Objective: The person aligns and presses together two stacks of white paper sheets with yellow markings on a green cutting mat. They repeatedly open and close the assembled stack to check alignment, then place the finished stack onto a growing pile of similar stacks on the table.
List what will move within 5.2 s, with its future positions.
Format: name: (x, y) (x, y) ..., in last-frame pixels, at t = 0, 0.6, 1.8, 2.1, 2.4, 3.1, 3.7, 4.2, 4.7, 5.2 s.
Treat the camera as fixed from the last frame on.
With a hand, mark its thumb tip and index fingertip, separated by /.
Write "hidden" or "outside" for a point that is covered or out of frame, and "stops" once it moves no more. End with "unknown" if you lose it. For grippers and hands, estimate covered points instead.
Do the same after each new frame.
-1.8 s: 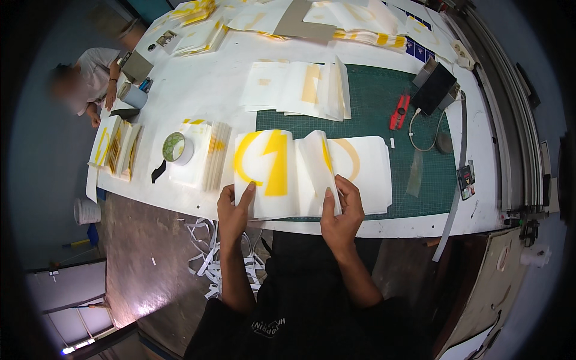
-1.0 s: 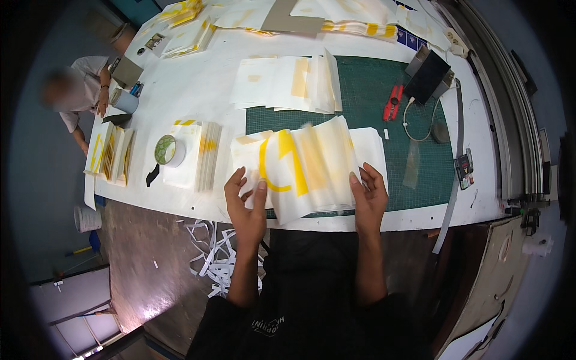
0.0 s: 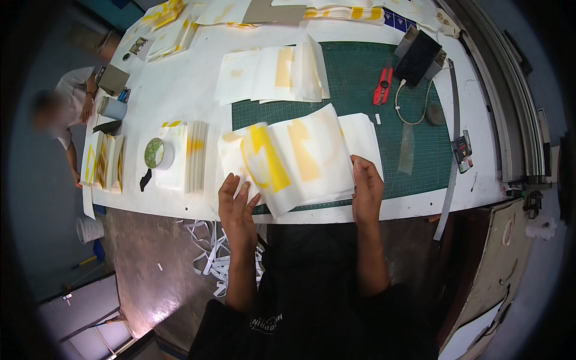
stack of white sheets with yellow print: (297, 162) (307, 156) (309, 156) (308, 156) (308, 157) (306, 157) (307, 156) (308, 156) (302, 157) (294, 139)
left hand: (241, 187)/(232, 173) (312, 160)/(307, 136) (329, 171)/(327, 143) (328, 170)/(326, 143) (325, 167)/(323, 142) unknown
right hand: (355, 165)/(349, 159) (355, 166)/(350, 158) (334, 148)/(338, 142) (336, 149)/(340, 149) (339, 172)/(348, 182) (328, 125)/(337, 132) (327, 134)/(340, 139) (341, 172)/(351, 175) (330, 146)/(338, 143) (354, 157)/(359, 146)

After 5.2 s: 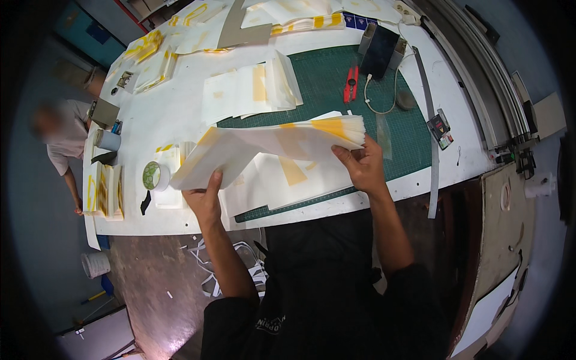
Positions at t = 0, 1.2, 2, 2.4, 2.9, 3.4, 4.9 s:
stack of white sheets with yellow print: (275, 144) (269, 162) (277, 170) (272, 160) (274, 164) (297, 160) (272, 194)
left hand: (219, 170)/(202, 156) (230, 179)/(227, 172) (221, 190)/(196, 168) (219, 190)/(208, 177) (221, 190)/(200, 155) (294, 160)/(284, 157) (260, 179)/(243, 171)
right hand: (331, 152)/(334, 140) (322, 161)/(322, 151) (325, 167)/(325, 126) (326, 155)/(322, 141) (326, 161)/(322, 144) (318, 167)/(321, 131) (303, 189)/(297, 179)

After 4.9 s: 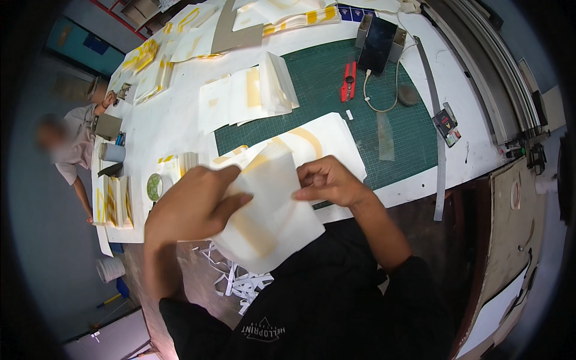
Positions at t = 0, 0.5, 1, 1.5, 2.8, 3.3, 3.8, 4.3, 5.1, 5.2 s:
stack of white sheets with yellow print: (263, 209) (296, 171) (297, 163) (301, 169) (305, 171) (306, 167) (300, 165) stops
clear plastic scraper: (385, 138) (385, 138) (385, 138) (379, 127) (342, 187) (377, 146) (328, 169) (308, 132) (381, 156) (381, 156)
left hand: (247, 197)/(230, 189) (287, 152)/(280, 141) (296, 161)/(288, 149) (292, 158)/(273, 131) (291, 159)/(285, 141) (301, 161)/(269, 133) (308, 170)/(300, 149) (305, 170)/(299, 151) (314, 180)/(301, 152) (314, 178)/(301, 150)
right hand: (296, 200)/(290, 189) (323, 157)/(328, 147) (312, 179)/(317, 150) (376, 134)/(392, 134) (364, 189)/(354, 187) (385, 156)/(386, 145) (345, 169)/(337, 160) (331, 132)/(323, 130) (353, 160)/(355, 151) (340, 164)/(346, 158)

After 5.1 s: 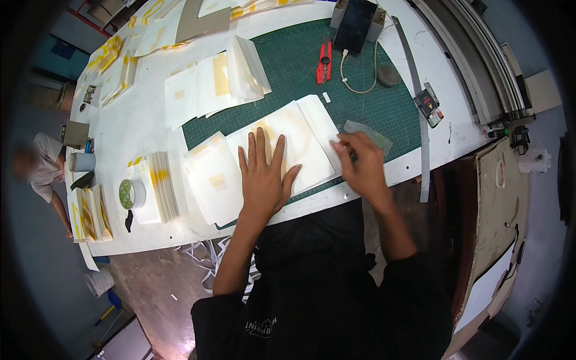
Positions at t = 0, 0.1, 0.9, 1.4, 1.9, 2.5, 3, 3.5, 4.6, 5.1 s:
stack of white sheets with yellow print: (279, 153) (280, 154) (274, 152) (232, 145) (250, 161) (249, 162) (255, 154) (260, 158) (225, 180) (252, 187)
left hand: (296, 167)/(281, 138) (296, 166)/(281, 136) (294, 163)/(277, 136) (191, 177)/(162, 160) (210, 190)/(191, 173) (207, 189)/(196, 186) (216, 180)/(210, 182) (218, 183)/(211, 180) (207, 195)/(210, 186) (237, 211)/(241, 200)
right hand: (337, 145)/(339, 136) (324, 149)/(329, 143) (297, 138)/(309, 135) (303, 126)/(300, 118) (306, 149)/(305, 134) (297, 155)/(302, 146) (315, 145)/(314, 137) (315, 149)/(316, 141) (256, 186)/(252, 170) (287, 210)/(288, 176)

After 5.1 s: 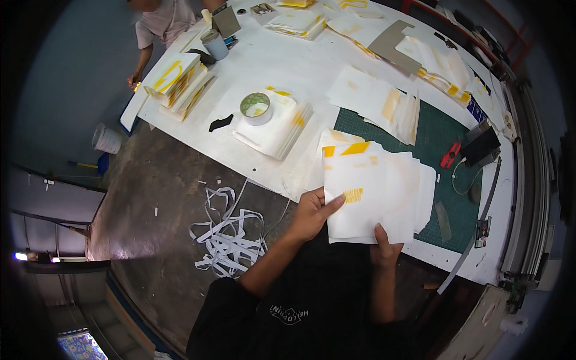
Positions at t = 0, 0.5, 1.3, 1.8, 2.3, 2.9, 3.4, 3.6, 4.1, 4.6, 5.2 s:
stack of white sheets with yellow print: (364, 192) (357, 199) (303, 196) (304, 197) (331, 202) (369, 204) (361, 192) (375, 180) (276, 112) (280, 118) (280, 118)
tape roll with green core: (256, 108) (256, 108) (256, 108) (256, 108) (256, 108) (256, 108) (256, 108) (256, 108) (215, 89) (258, 111) (265, 108)
left hand: (341, 199)/(346, 194) (342, 224)/(346, 214) (253, 191)/(281, 188) (277, 195)/(289, 189) (318, 212)/(316, 203) (351, 205)/(351, 192) (290, 158)/(292, 147) (258, 124)/(246, 110) (228, 102)/(218, 106) (270, 130)/(257, 116) (328, 172)/(321, 151)
right hand: (376, 227)/(389, 205) (367, 225)/(386, 205) (329, 213)/(337, 189) (328, 215)/(335, 193) (346, 238)/(358, 204) (381, 215)/(393, 189) (382, 199)/(396, 174) (393, 187)/(404, 167) (288, 100)/(299, 91) (329, 123)/(348, 107) (411, 211)/(426, 210)

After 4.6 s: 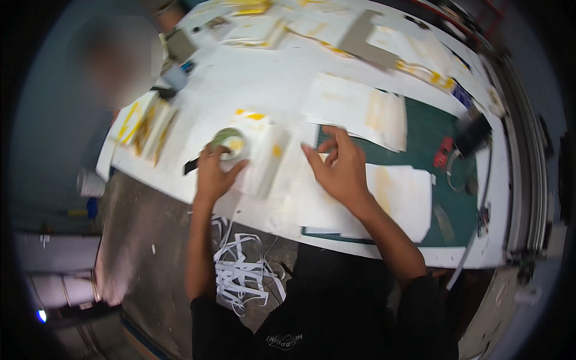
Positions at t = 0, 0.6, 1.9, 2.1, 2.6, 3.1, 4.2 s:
translucent sheet with yellow print: (378, 193) (378, 193) (380, 196) (382, 194) (346, 149) (289, 56) (360, 108)
left hand: (244, 164)/(228, 151) (315, 199)/(303, 179) (367, 206)/(364, 180) (378, 220)/(379, 186) (345, 165)/(343, 156) (273, 30)/(261, 28) (408, 114)/(395, 119)
right hand: (306, 151)/(325, 128) (409, 220)/(424, 215) (419, 220)/(421, 214) (417, 218)/(419, 210) (364, 177)/(370, 160) (397, 215)/(407, 202) (407, 246)/(411, 240)

